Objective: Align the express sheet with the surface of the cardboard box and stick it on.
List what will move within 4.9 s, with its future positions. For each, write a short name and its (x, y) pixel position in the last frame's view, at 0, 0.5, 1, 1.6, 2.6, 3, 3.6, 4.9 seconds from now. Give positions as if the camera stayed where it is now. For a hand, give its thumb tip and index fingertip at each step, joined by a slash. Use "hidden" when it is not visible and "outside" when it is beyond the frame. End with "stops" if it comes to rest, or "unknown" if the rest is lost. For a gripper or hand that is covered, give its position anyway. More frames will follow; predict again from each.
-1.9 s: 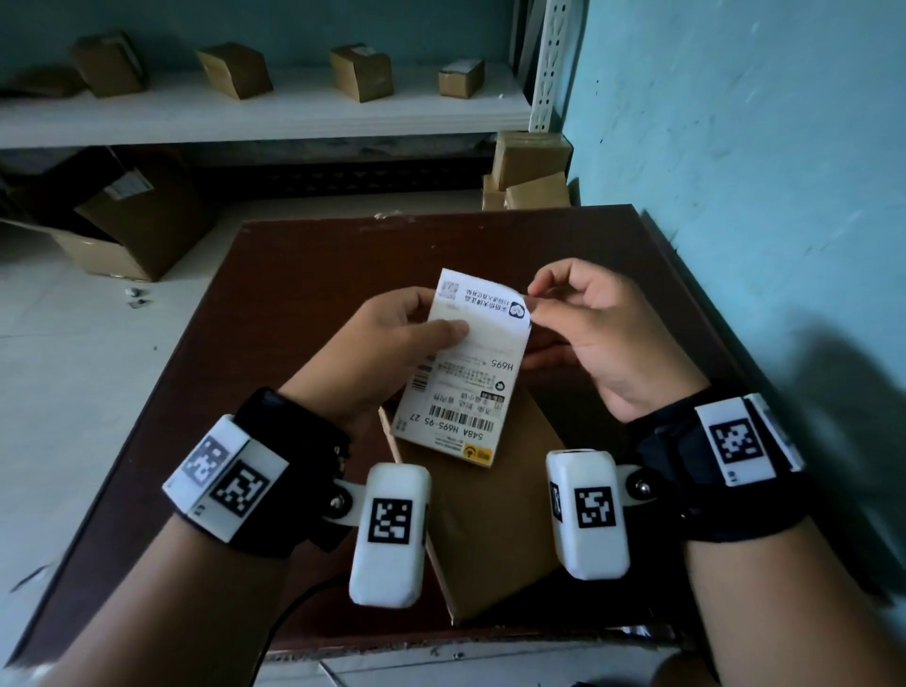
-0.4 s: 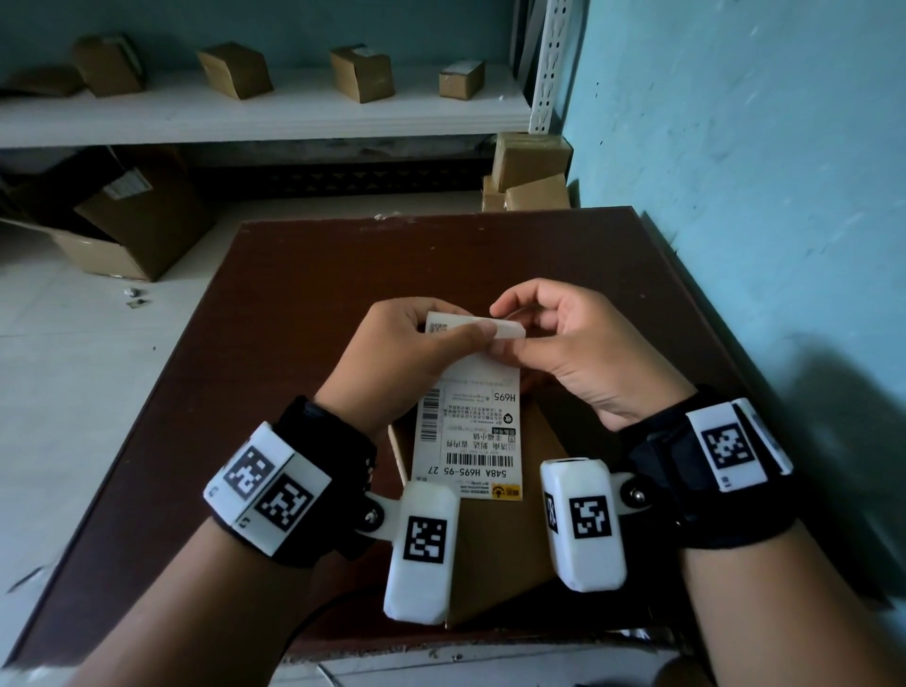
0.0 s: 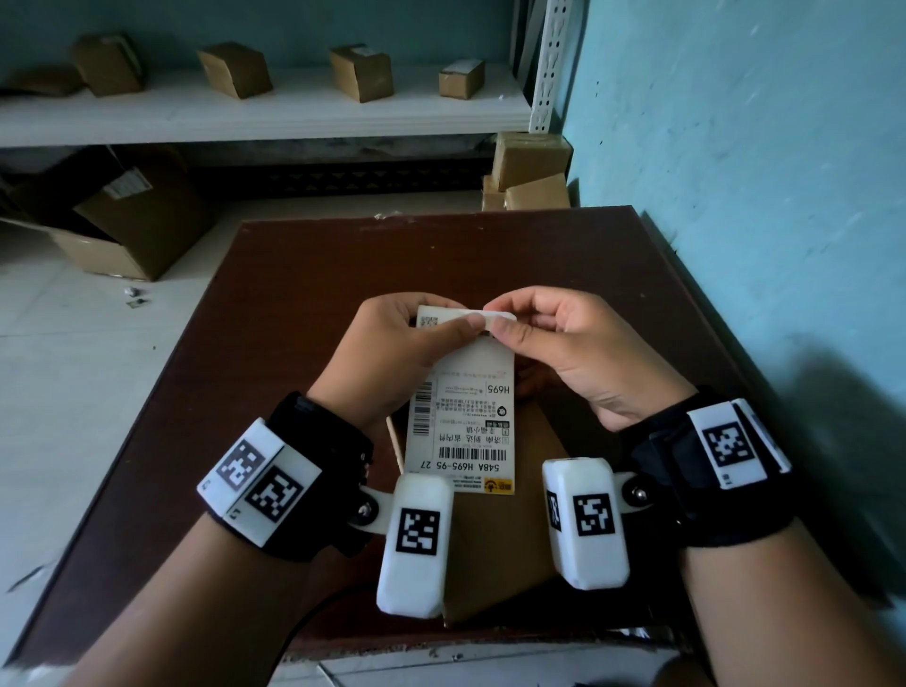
white express shipping label: (463, 399) (444, 410) (461, 397) (470, 395) (487, 389) (501, 411) (505, 396) (504, 400)
left hand: (478, 317)/(475, 325) (483, 333)/(478, 325) (481, 326)/(462, 294) (471, 311)/(472, 311) (473, 316)/(466, 301) (470, 321)/(467, 314) (457, 296)/(454, 296) (454, 300)/(454, 302)
right hand: (491, 325)/(485, 318) (501, 329)/(488, 328) (485, 329)/(483, 327) (492, 333)/(487, 320) (484, 322)/(479, 317) (475, 352)/(476, 318) (479, 346)/(482, 301) (469, 363)/(473, 304)

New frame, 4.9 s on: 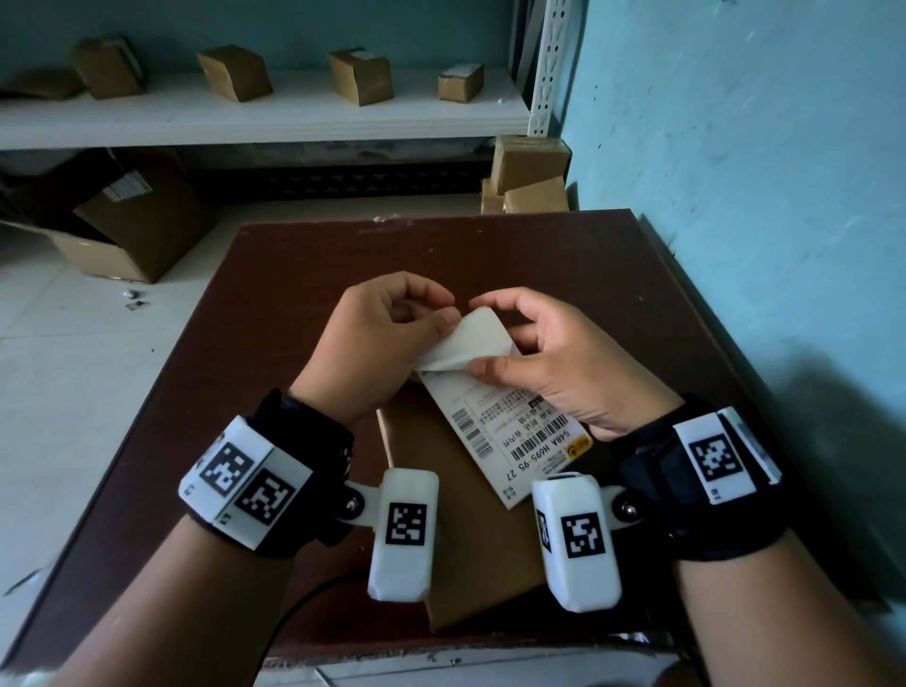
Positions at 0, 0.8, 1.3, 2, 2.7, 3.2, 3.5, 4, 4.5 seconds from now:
white express shipping label: (501, 404) (500, 393) (491, 385) (504, 375) (497, 368) (489, 366) (492, 367) (489, 373) (487, 372)
left hand: (452, 304)/(451, 306) (462, 318)/(447, 310) (453, 310)/(441, 306) (451, 298)/(452, 306) (468, 285)/(465, 323) (469, 310)/(462, 306) (473, 294)/(478, 318) (457, 299)/(459, 332) (456, 284)/(453, 331)
right hand: (466, 367)/(470, 308) (475, 355)/(473, 342) (470, 353)/(464, 348) (491, 330)/(489, 325) (499, 328)/(494, 312) (495, 310)/(491, 295) (500, 310)/(495, 296) (490, 325)/(489, 303) (485, 337)/(484, 303)

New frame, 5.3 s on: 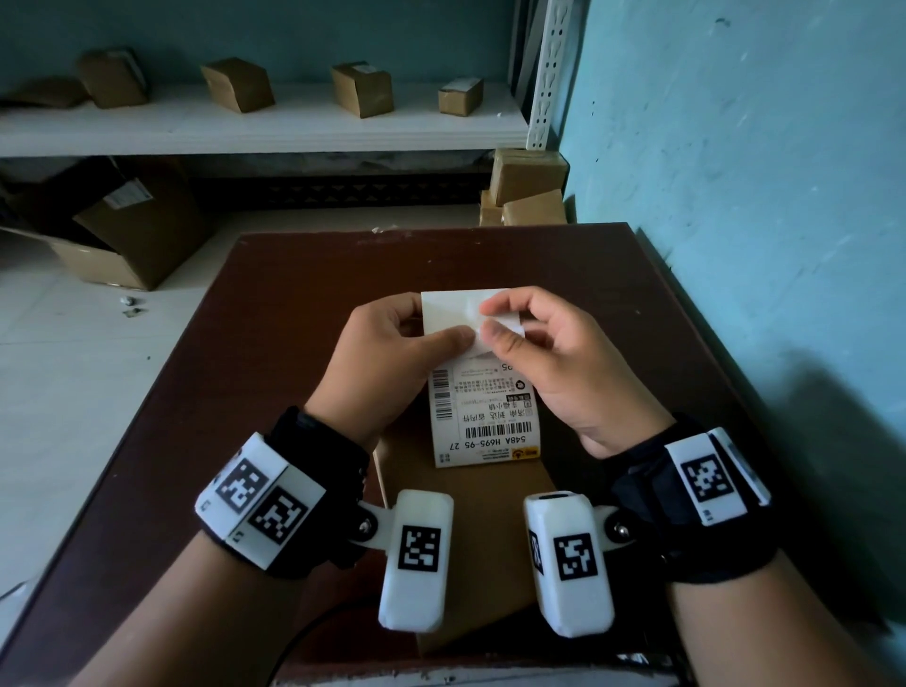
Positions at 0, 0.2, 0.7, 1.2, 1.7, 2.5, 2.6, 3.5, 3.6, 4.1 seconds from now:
white express shipping label: (480, 380) (484, 381) (482, 383) (472, 377) (482, 371) (476, 355) (475, 355) (452, 297) (449, 280) (498, 325)
left hand: (466, 334)/(462, 316) (468, 328)/(469, 319) (456, 312)/(462, 336) (441, 302)/(452, 325) (466, 333)/(467, 318) (453, 305)/(448, 281) (450, 302)/(450, 272) (399, 294)/(389, 257) (395, 301)/(370, 244) (458, 378)/(440, 260)
right hand: (479, 326)/(478, 312) (483, 336)/(485, 314) (478, 346)/(481, 317) (473, 358)/(467, 322) (481, 351)/(477, 317) (486, 356)/(485, 298) (486, 352)/(486, 301) (504, 318)/(509, 291) (476, 350)/(480, 308) (551, 303)/(546, 271)

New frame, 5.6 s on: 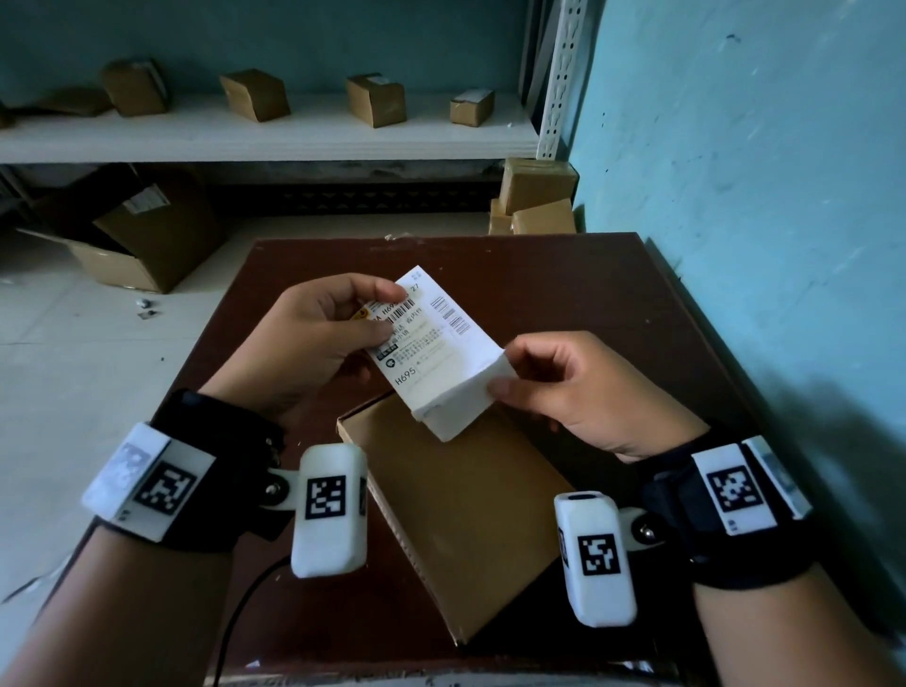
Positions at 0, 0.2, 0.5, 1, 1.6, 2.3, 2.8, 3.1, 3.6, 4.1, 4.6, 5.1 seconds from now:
white express shipping label: (432, 350) (456, 353) (462, 388) (442, 377) (434, 354) (461, 397) (447, 389) (438, 395) (445, 420) (447, 437) (457, 456) (457, 457)
left hand: (388, 327)/(403, 303) (401, 332)/(413, 297) (417, 362)/(428, 329) (399, 349)/(408, 331) (390, 334)/(397, 312) (438, 364)/(452, 373) (423, 370)/(434, 355) (414, 373)/(424, 355) (417, 391)/(424, 372) (421, 410)/(428, 388) (425, 422)/(435, 400) (429, 424)/(438, 401)
right hand: (487, 386)/(477, 378) (491, 375)/(486, 362) (498, 376)/(474, 367) (504, 340)/(462, 358) (478, 375)/(479, 380) (478, 406)/(462, 379) (499, 400)/(460, 344) (487, 382)/(473, 355) (490, 456)/(473, 393) (488, 476)/(476, 409) (496, 497)/(483, 421) (486, 502)/(478, 418)

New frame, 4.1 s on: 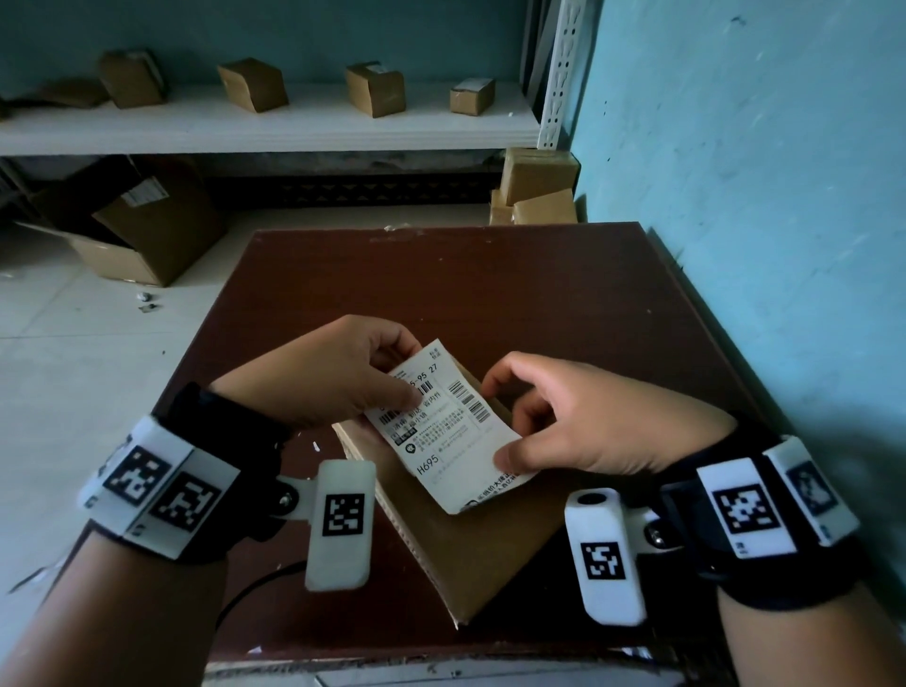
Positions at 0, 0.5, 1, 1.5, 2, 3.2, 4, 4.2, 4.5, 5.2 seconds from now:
white express shipping label: (446, 426) (456, 445) (456, 446) (457, 440) (455, 413) (450, 405) (478, 361) (481, 364) (484, 360) (475, 354)
flat brown cardboard box: (459, 487) (459, 487) (462, 486) (454, 476) (458, 452) (457, 435) (478, 399) (480, 400) (481, 398) (471, 392)
left hand: (419, 399)/(427, 378) (423, 411)/(434, 389) (428, 414)/(436, 391) (439, 399)/(448, 373) (442, 370)/(455, 334) (429, 351)/(421, 305) (481, 417)/(443, 304) (473, 429)/(436, 298) (481, 426)/(435, 303) (471, 410)/(447, 314)
right hand: (487, 464)/(475, 398) (495, 485)/(482, 410) (485, 490)/(477, 407) (479, 488)/(499, 395) (471, 469)/(480, 323) (479, 438)/(451, 370) (478, 406)/(502, 300) (493, 425)/(515, 302) (489, 414)/(514, 322) (494, 408)/(514, 316)

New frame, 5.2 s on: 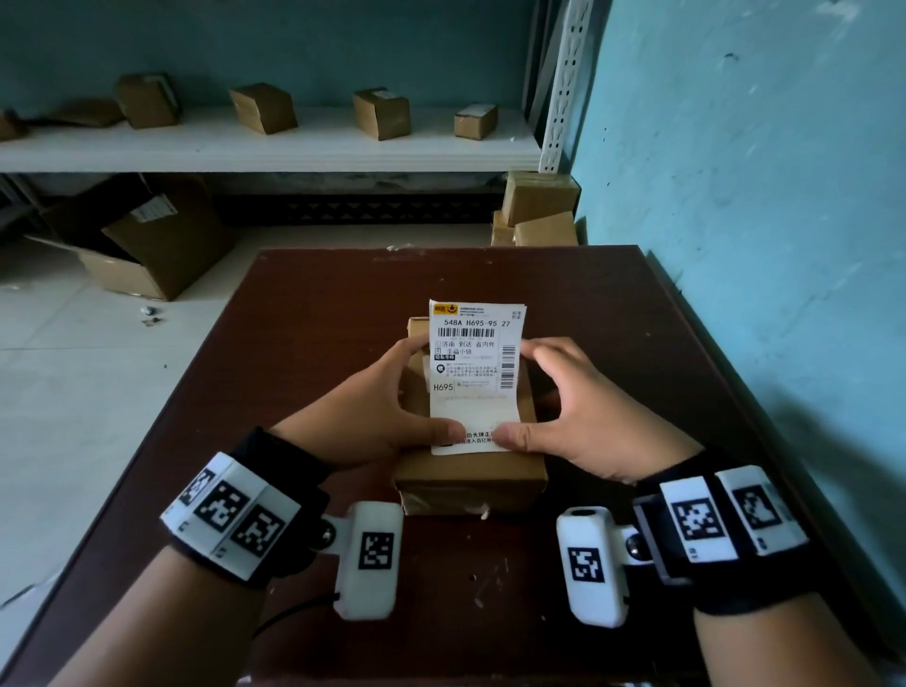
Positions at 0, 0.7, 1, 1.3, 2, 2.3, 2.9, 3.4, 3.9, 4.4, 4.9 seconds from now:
white express shipping label: (474, 377) (476, 377) (474, 383) (475, 383) (466, 386) (463, 385) (478, 419) (483, 429) (485, 432) stops
flat brown cardboard box: (470, 415) (471, 417) (471, 417) (472, 418) (461, 420) (459, 419) (470, 449) (479, 458) stops
left hand: (470, 433)/(447, 336) (473, 414)/(444, 337) (440, 402)/(437, 340) (463, 400)/(440, 345) (447, 449)/(445, 343) (463, 439)/(444, 339) (443, 473)/(455, 363) (466, 441)/(444, 334) (460, 441)/(452, 320) (463, 452)/(466, 354) (469, 450)/(467, 343)
right hand: (493, 431)/(514, 339) (489, 409)/(515, 342) (505, 394)/(515, 340) (483, 392)/(514, 336) (489, 449)/(505, 336) (466, 431)/(500, 338) (485, 428)/(535, 306) (489, 434)/(520, 324) (492, 433)/(501, 341) (493, 439)/(497, 351) (490, 448)/(497, 353)

